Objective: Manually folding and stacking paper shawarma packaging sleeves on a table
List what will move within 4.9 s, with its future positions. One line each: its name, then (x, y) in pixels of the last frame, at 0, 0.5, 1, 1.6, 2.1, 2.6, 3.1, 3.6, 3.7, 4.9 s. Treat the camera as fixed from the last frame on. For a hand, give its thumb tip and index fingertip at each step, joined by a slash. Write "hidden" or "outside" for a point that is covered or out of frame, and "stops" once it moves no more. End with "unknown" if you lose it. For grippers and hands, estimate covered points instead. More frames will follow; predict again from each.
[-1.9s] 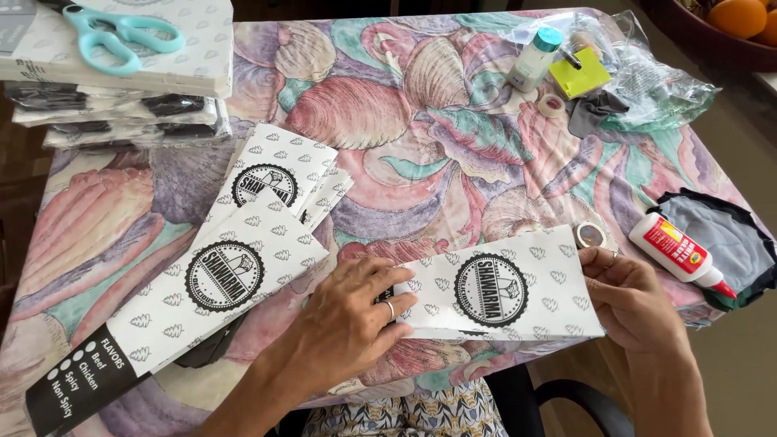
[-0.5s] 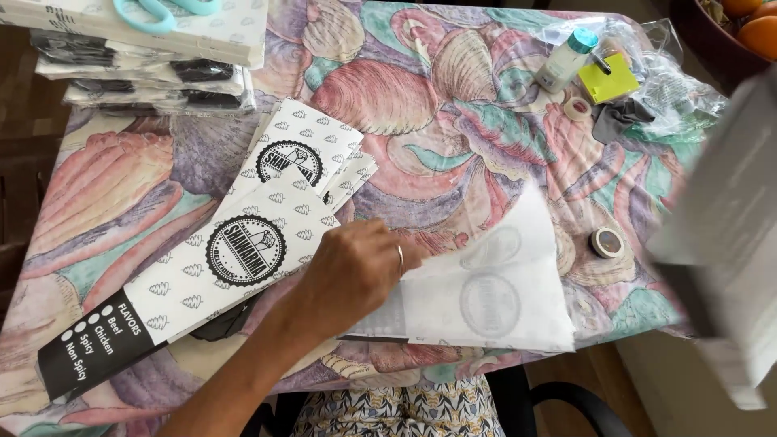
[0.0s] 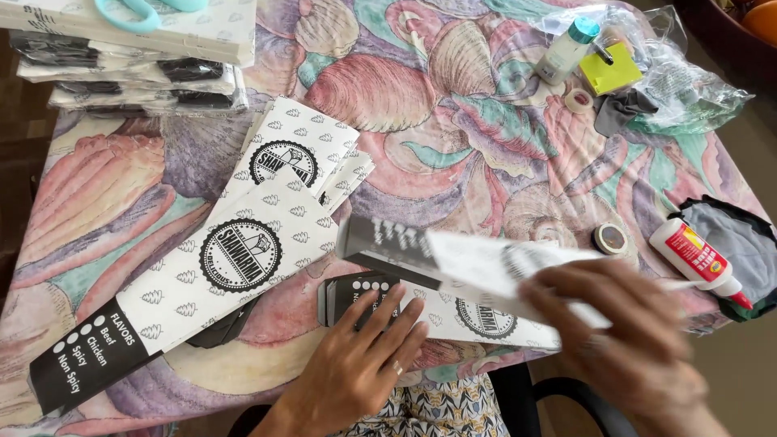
white and black shawarma sleeve: (447, 311) hidden hidden (459, 316) (459, 316) (459, 316) (458, 314) (465, 315) (466, 316) hidden
white and black shawarma sleeve: (474, 265) (445, 308) (445, 296) (448, 278) (446, 269) (449, 277) (444, 273) (445, 276) (444, 276) (455, 283)
left hand: (404, 347)/(425, 326) (425, 392)/(397, 320) (413, 348)/(404, 304) (416, 324)/(418, 295) (402, 314)/(415, 281) (408, 318)/(417, 288) (403, 309)/(393, 306) (394, 323)/(403, 294) (396, 314)/(387, 311) (430, 354)/(424, 313)
right hand: (534, 303)/(527, 289) (480, 381)/(464, 287) (487, 349)/(482, 295) (434, 366)/(434, 328) (482, 366)/(487, 333) (512, 339)/(511, 326) (443, 345)/(440, 316) (447, 350)/(448, 319) (447, 350)/(449, 317) (423, 367)/(429, 306)

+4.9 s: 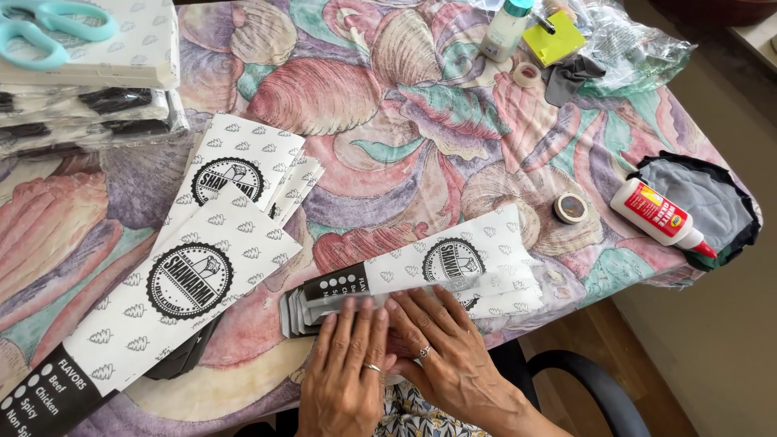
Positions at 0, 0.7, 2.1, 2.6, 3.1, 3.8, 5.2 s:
white and black shawarma sleeve: (414, 277) (415, 294) (409, 286) (401, 292) (407, 291) hidden hidden
white and black shawarma sleeve: (141, 325) (141, 325) (141, 325) (141, 325) (133, 330) (350, 327) (200, 283)
left hand: (397, 351)/(382, 312) (391, 373)/(373, 346) (413, 302)/(396, 241) (356, 319)/(363, 280) (173, 354)/(101, 258) (340, 364)/(310, 266) (385, 306)/(387, 275)
right hand: (389, 366)/(388, 304) (569, 297)/(590, 235) (414, 314)/(398, 251) (464, 313)/(476, 230) (488, 286)/(473, 212) (476, 269)/(481, 278) (586, 259)/(587, 241)

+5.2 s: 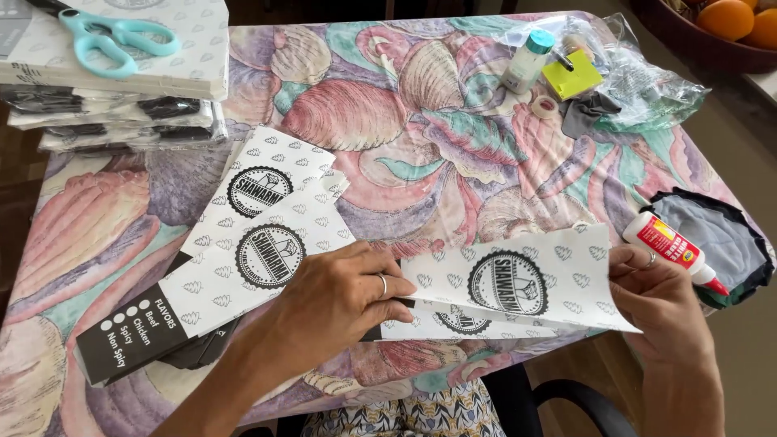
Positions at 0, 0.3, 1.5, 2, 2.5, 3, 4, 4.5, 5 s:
white and black shawarma sleeve: (474, 283) (472, 291) (439, 303) (431, 328) hidden hidden hidden hidden hidden
left hand: (407, 318)/(411, 288) (401, 304)/(403, 296) (408, 284)/(404, 281) (416, 366)/(383, 329) (402, 373)/(402, 282) (395, 343)/(415, 256) (424, 336)/(438, 276) (425, 333)/(440, 275) (416, 327)/(432, 275)
right hand: (601, 289)/(602, 272) (591, 296)/(586, 272) unknown

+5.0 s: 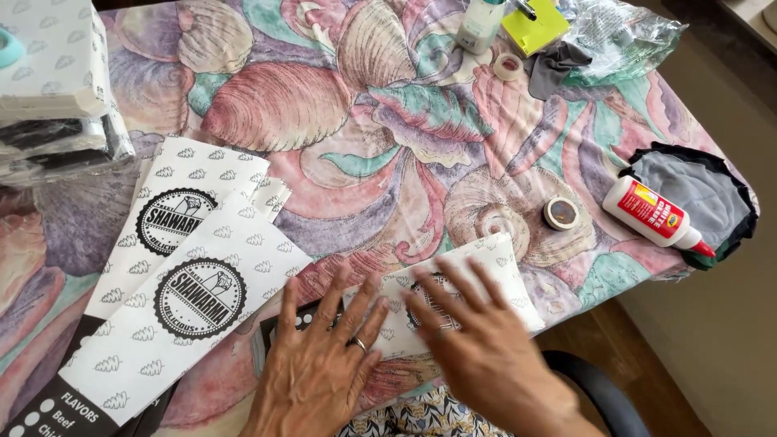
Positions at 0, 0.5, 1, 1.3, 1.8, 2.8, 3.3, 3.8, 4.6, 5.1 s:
white and black shawarma sleeve: (148, 342) (148, 342) (153, 358) (147, 377) outside (367, 374) (367, 361) (381, 425) (381, 425) hidden
white and black shawarma sleeve: (160, 243) (160, 243) (160, 243) (160, 243) (160, 243) (160, 243) (160, 243) (160, 243) (320, 375) (353, 376)
left hand: (382, 355)/(392, 295) (379, 366)/(387, 304) (207, 390)/(130, 308) (155, 395)/(94, 312) outside/(289, 426) (370, 341)/(358, 298) (374, 345)/(352, 285) (284, 320)/(254, 259) (238, 376)/(242, 363) outside/(324, 329)
right hand: (424, 334)/(398, 290) (496, 315)/(489, 259) (515, 327)/(522, 244) (545, 312)/(540, 228) (525, 368)/(558, 228) (444, 353)/(415, 298) (386, 341)/(370, 277) (468, 334)/(473, 248) (497, 397)/(496, 237) (531, 291)/(492, 275)

